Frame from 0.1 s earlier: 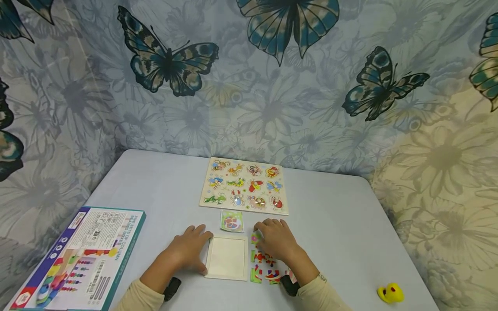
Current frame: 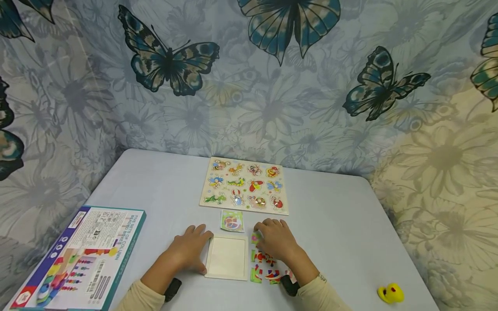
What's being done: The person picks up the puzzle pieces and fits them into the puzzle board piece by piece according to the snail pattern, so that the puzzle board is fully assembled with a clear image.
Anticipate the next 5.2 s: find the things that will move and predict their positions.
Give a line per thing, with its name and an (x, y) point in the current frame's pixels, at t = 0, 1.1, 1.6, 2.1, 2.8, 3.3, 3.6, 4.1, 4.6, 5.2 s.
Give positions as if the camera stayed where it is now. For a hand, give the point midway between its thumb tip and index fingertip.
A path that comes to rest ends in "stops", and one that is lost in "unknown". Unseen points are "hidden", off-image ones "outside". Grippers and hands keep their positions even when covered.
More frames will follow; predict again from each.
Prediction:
green corner puzzle piece with pink flower: (255, 238) (255, 238) (255, 238) (253, 241) (254, 239) (236, 238) (225, 242) (219, 243) stops
right hand: (263, 240) (264, 239) (263, 236) (262, 243) (265, 239) (247, 237) (234, 241) (228, 243) stops

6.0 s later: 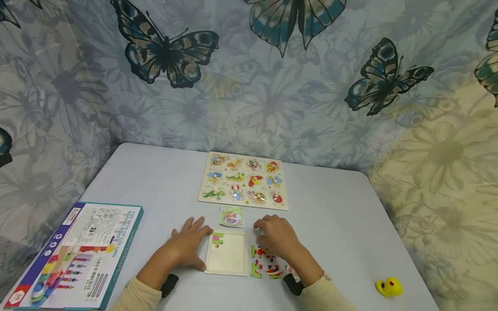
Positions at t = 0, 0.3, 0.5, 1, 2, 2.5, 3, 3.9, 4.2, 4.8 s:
green edge puzzle piece with red tab: (271, 235) (271, 235) (271, 236) (273, 236) (262, 234) (236, 238) (227, 239) stops
right hand: (263, 235) (278, 237) (279, 238) (279, 238) (270, 237) (246, 240) (238, 241) (236, 242) (236, 241) (243, 238)

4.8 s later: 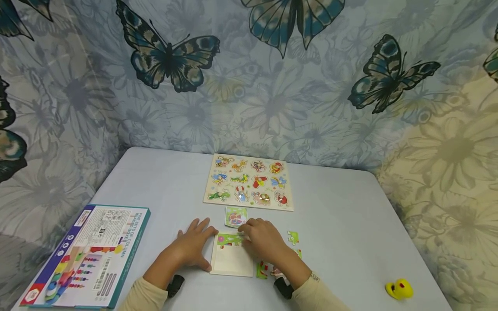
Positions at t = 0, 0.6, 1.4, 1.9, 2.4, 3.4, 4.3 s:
green corner puzzle piece with white markings: (293, 237) (293, 237) (294, 238) (285, 236) (251, 241) (245, 242) (245, 241)
right hand: (248, 238) (293, 239) (301, 239) (292, 237) (259, 242) (253, 243) (252, 243)

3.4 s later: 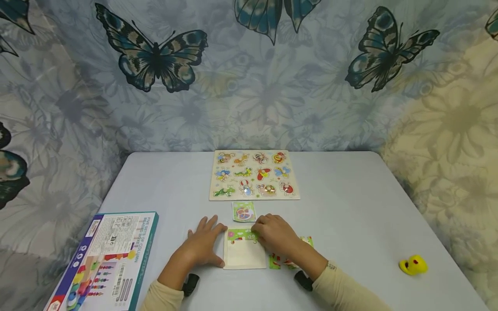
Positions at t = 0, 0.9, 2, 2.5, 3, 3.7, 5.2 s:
green-edged puzzle piece with red shell: hidden hidden (273, 244) (272, 241) (248, 245) (236, 247) (233, 245)
right hand: (263, 236) (262, 235) (281, 245) (279, 242) (255, 245) (240, 250) (240, 248)

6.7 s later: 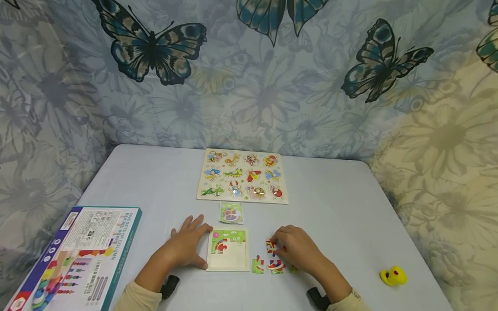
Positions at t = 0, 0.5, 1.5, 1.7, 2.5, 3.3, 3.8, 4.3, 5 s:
red and white center puzzle piece: (271, 246) (271, 247) (228, 248) stops
right hand: (280, 249) (280, 249) (237, 251) (236, 250) (236, 249) (237, 249) (261, 246) (289, 250) (296, 252)

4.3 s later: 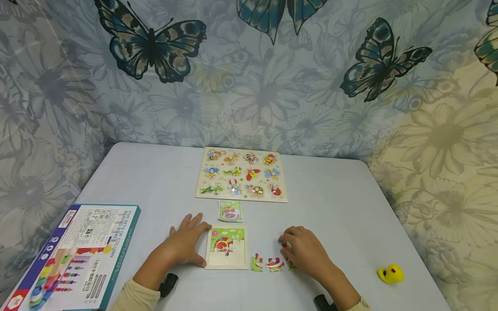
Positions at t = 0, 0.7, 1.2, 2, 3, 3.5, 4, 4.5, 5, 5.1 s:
green, white and red edge puzzle piece: (287, 246) (290, 245) (290, 245) (255, 246) (237, 245) stops
right hand: (288, 248) (295, 250) (294, 249) (263, 247) (244, 249) (244, 249) (243, 249) (243, 250) (258, 257) (259, 258)

